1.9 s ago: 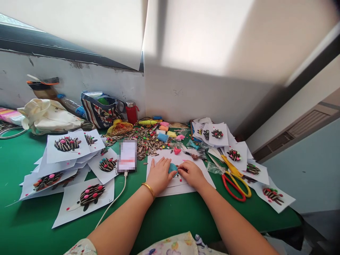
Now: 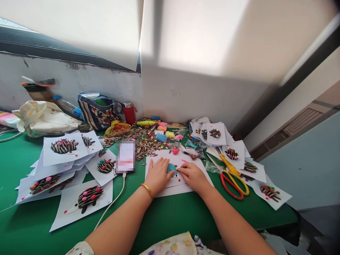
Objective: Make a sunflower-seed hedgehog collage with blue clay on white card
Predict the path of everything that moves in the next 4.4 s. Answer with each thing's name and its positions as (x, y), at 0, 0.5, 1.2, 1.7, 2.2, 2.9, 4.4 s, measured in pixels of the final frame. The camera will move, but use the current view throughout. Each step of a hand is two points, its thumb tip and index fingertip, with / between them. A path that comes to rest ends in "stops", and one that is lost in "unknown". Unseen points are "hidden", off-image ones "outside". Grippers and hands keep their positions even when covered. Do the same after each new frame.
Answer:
right hand: (181, 172)/(176, 170) (180, 173)/(174, 170) (181, 172)/(175, 170) (183, 173)/(176, 170) (183, 171)/(176, 167) (181, 170)/(175, 165) (177, 166)/(175, 167)

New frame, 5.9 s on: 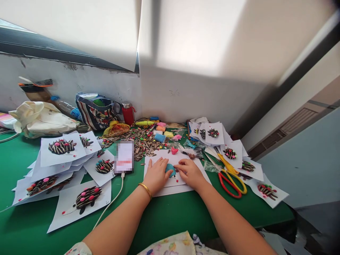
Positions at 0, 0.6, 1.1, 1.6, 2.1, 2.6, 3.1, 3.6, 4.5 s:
left hand: (171, 170)/(170, 160) (169, 169)/(169, 160) (174, 177)/(170, 160) (171, 175)/(171, 159) (175, 177)/(176, 166) (175, 178)/(177, 166) unknown
right hand: (180, 170)/(173, 166) (184, 172)/(175, 170) (190, 163)/(183, 158) (188, 162)/(188, 164) (185, 163)/(181, 164) (181, 165)/(179, 166) (182, 164)/(179, 166) (183, 164)/(180, 165) (183, 168)/(181, 170)

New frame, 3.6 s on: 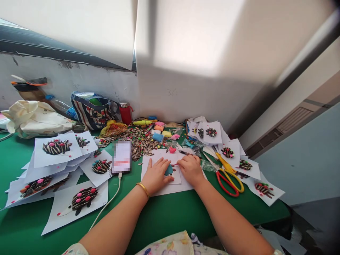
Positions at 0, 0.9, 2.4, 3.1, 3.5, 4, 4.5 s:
white card with blue clay hedgehog: (168, 170) (168, 170) (168, 170) (167, 171) (165, 171) (165, 167) (173, 161)
pink clay modelling tool: (177, 165) (177, 169) (184, 162) hidden hidden hidden hidden
right hand: (180, 163)/(177, 164) (181, 168)/(178, 170) (187, 162)/(184, 162) (182, 169)/(174, 167) (182, 171)/(174, 170) (184, 163)/(180, 153) (187, 157)/(183, 157)

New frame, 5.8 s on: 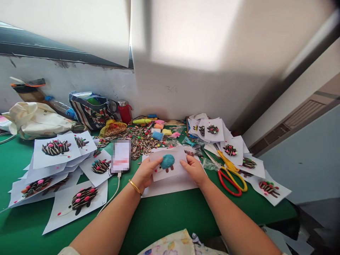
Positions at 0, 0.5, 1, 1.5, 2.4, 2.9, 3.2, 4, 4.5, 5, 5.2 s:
white card with blue clay hedgehog: (168, 162) (171, 169) (167, 162) (170, 158) (172, 156) (173, 165) (170, 160) (172, 163) (171, 157) stops
right hand: (181, 161)/(179, 159) (189, 154)/(188, 156) (182, 159)/(177, 161) (181, 159)/(178, 161) (181, 159)/(177, 159) (186, 155)/(185, 155) (197, 149)/(197, 152) (195, 152)/(194, 154) (191, 153)/(186, 153) (185, 156)/(183, 158) (185, 157)/(181, 158)

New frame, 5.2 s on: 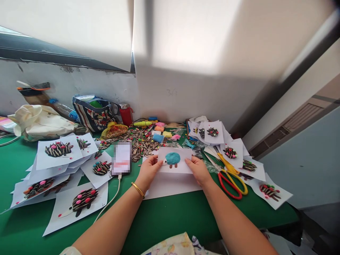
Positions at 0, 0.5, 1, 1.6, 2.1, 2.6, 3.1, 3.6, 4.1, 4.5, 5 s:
white card with blue clay hedgehog: (173, 159) (170, 161) (169, 169) stops
handful of sunflower seeds: hidden hidden hidden hidden hidden hidden hidden hidden (144, 137) (146, 140) (151, 158)
left hand: (165, 160)/(163, 157) (167, 162)/(163, 153) (159, 157)/(156, 152) (170, 179)/(175, 170) (168, 172)/(169, 159) (163, 162)/(162, 159) (155, 141)/(153, 140) (150, 132)/(149, 133) (141, 125)/(143, 127) (145, 135)/(145, 136) (151, 152)/(150, 154)
right hand: (185, 159)/(182, 160) (182, 161)/(179, 163) (180, 165)/(181, 169) (182, 167)/(180, 157) (182, 167)/(181, 157) (181, 168)/(182, 164) (182, 167)/(182, 164) (181, 167)/(181, 163) (182, 167)/(181, 164) (182, 167)/(181, 164) (180, 166)/(176, 165)

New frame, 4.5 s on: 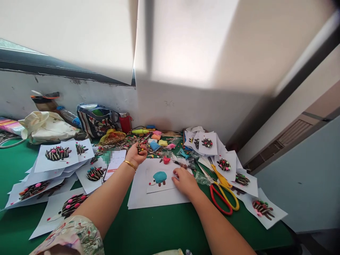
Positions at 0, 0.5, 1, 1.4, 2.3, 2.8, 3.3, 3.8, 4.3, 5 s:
handful of sunflower seeds: (141, 149) (144, 167) (149, 173) (148, 173) (150, 175) (149, 175) (149, 173) (142, 168) (143, 167) (144, 169)
single sunflower seed: hidden hidden hidden hidden hidden hidden (160, 163) (157, 178) (165, 171) (159, 172)
left hand: (140, 143)/(140, 144) (144, 160)/(143, 162) (152, 165)/(151, 167) (151, 165)/(150, 167) (152, 165)/(153, 165) (153, 166)/(153, 165) (150, 165)/(150, 165) (143, 160)/(142, 163) stops
right hand: (174, 178)/(174, 174) (171, 176)/(168, 175) (154, 175)/(150, 175) (163, 173)/(164, 174) (155, 171)/(150, 167) (154, 173)/(150, 169) (160, 167)/(160, 165) (161, 178)/(157, 178) (169, 171)/(165, 170) (163, 172)/(160, 173)

